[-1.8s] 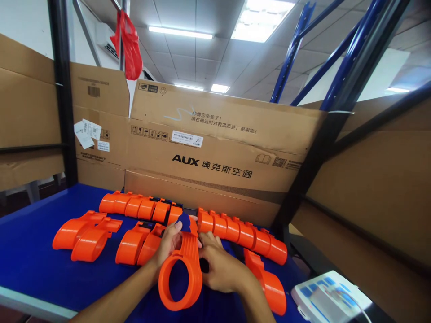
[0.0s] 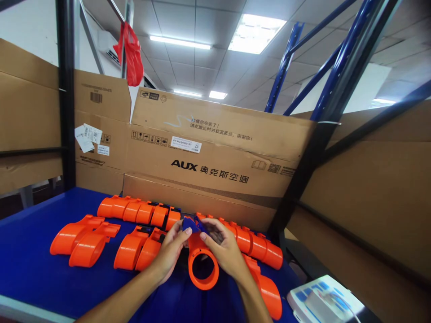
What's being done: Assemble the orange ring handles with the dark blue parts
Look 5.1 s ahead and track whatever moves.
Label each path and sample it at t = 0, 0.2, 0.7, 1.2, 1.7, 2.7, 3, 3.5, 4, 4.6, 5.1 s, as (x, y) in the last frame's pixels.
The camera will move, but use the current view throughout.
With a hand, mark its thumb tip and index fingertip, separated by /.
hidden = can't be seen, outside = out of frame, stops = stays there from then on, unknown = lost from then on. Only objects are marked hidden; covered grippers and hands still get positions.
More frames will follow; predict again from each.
orange ring handle: (201, 258) (203, 256) (201, 246) (187, 233) (186, 233) (168, 233) (117, 219) (108, 243) (107, 248) stops
orange ring handle: (131, 211) (131, 211) (131, 211) (131, 211) (131, 211) (131, 211) (131, 211) (131, 211) (135, 203) (137, 196) (199, 254)
dark blue plastic cover: (191, 225) (192, 226) (199, 231) (199, 237) (198, 237) (188, 212) hidden hidden hidden hidden hidden
left hand: (190, 229)/(191, 222) (191, 229)/(189, 218) (192, 234)/(186, 215) (192, 231)/(186, 215) (190, 230)/(184, 218) (161, 249)/(172, 221) (103, 232)/(130, 213) (101, 254)/(131, 231) unknown
right hand: (202, 231)/(201, 219) (202, 232)/(200, 220) (200, 235)/(201, 216) (194, 246)/(197, 219) (193, 247)/(194, 220) (219, 224)/(199, 218) (218, 222)/(204, 216) (221, 221)/(208, 219) (221, 221)/(207, 221) (220, 221)/(207, 220) (216, 218)/(209, 220)

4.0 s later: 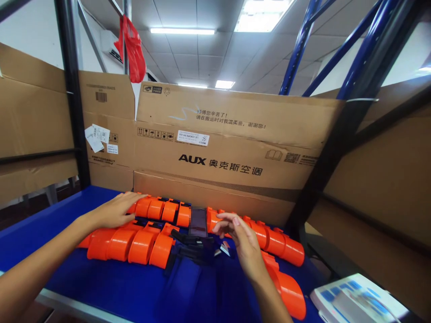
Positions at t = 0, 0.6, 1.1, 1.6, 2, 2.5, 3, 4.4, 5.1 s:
orange ring handle: (145, 200) (147, 193) (212, 251) (201, 253) (199, 256) stops
metal blade strip: hidden hidden hidden hidden hidden hidden (232, 224) (223, 220) (220, 219)

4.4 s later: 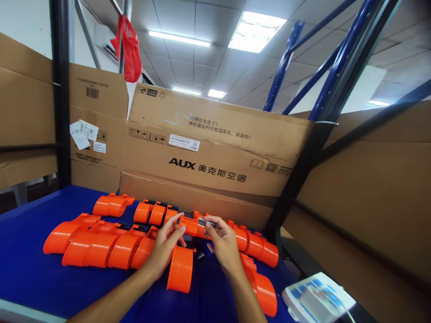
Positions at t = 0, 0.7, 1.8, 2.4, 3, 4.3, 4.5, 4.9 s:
orange ring handle: (182, 261) (182, 261) (187, 266) (173, 255) (170, 263) (184, 267) (180, 266) (179, 269)
metal blade strip: (207, 223) (206, 222) (192, 222) (183, 215) (186, 217) (186, 219) stops
left hand: (184, 224)/(183, 213) (185, 224)/(183, 213) (189, 229)/(184, 213) (176, 220)/(175, 213) (178, 222)/(178, 211) (186, 230)/(183, 214) (184, 232)/(183, 215) (183, 234)/(182, 218)
right hand: (207, 222)/(205, 218) (205, 223)/(203, 220) (199, 229)/(193, 219) (198, 240)/(193, 237) (181, 243)/(177, 233) (197, 228)/(193, 221) (195, 229)/(192, 217) (200, 239)/(197, 238)

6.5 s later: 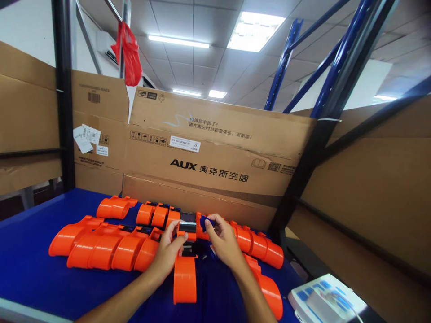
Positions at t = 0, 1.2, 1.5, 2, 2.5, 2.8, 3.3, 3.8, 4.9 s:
orange ring handle: (185, 271) (185, 270) (185, 271) (191, 287) (184, 281) (183, 282) (183, 281) (187, 278) (204, 251)
dark blue plastic cover: (206, 223) (199, 236) (198, 236) (202, 237) (191, 235) (184, 231) (187, 232) (187, 232) (200, 234)
left hand: (189, 231)/(186, 222) (189, 233)/(187, 224) (189, 231)/(186, 222) (200, 246)/(196, 221) (195, 238)/(197, 227) (187, 232)/(193, 235) (190, 235)/(193, 235) (190, 233)/(193, 233) (192, 237)/(185, 221)
right hand: (204, 220)/(205, 223) (192, 239)/(202, 244) (198, 239)/(205, 242) (204, 229)/(198, 222) (197, 227)/(201, 230) (204, 249)/(201, 253) (206, 271)/(201, 268) (208, 235)/(208, 239) (200, 236)/(198, 225)

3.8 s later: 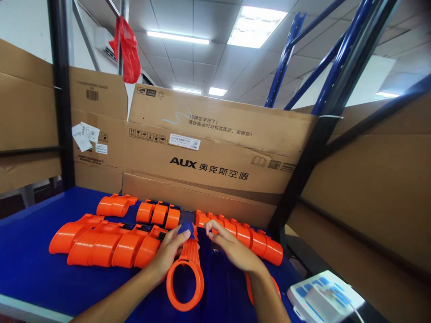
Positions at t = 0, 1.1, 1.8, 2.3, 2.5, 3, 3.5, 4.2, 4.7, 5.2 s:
orange ring handle: (187, 275) (204, 248) (189, 229) (186, 233) (184, 233) (204, 234) (197, 236) (129, 202) (131, 208) (131, 208)
dark blue plastic cover: (187, 230) (200, 232) (202, 230) (198, 233) (197, 233) (198, 215) (208, 204) (141, 194) hidden hidden
left hand: (190, 231)/(193, 231) (192, 235)/(185, 219) (187, 233)/(183, 213) (187, 230)/(181, 218) (187, 229)/(180, 218) (189, 241)/(185, 212) (195, 256)/(198, 221) (126, 211)/(140, 191) (118, 213)/(136, 193) unknown
right hand: (208, 232)/(208, 237) (200, 234)/(197, 222) (197, 241)/(199, 215) (193, 246)/(193, 219) (192, 246)/(192, 218) (209, 221)/(205, 211) (214, 216)/(201, 225) (226, 211)/(208, 216) (225, 212)/(208, 218) (216, 215)/(207, 218)

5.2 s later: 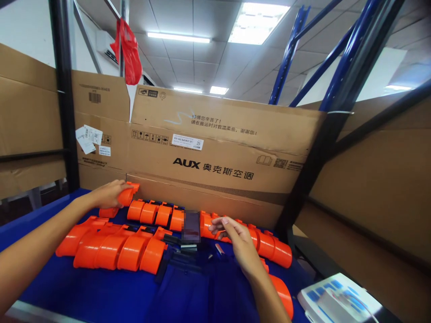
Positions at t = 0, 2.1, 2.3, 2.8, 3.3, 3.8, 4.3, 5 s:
orange ring handle: hidden (183, 260) (184, 259) (184, 259) (187, 261) (188, 263) (193, 263) (193, 260)

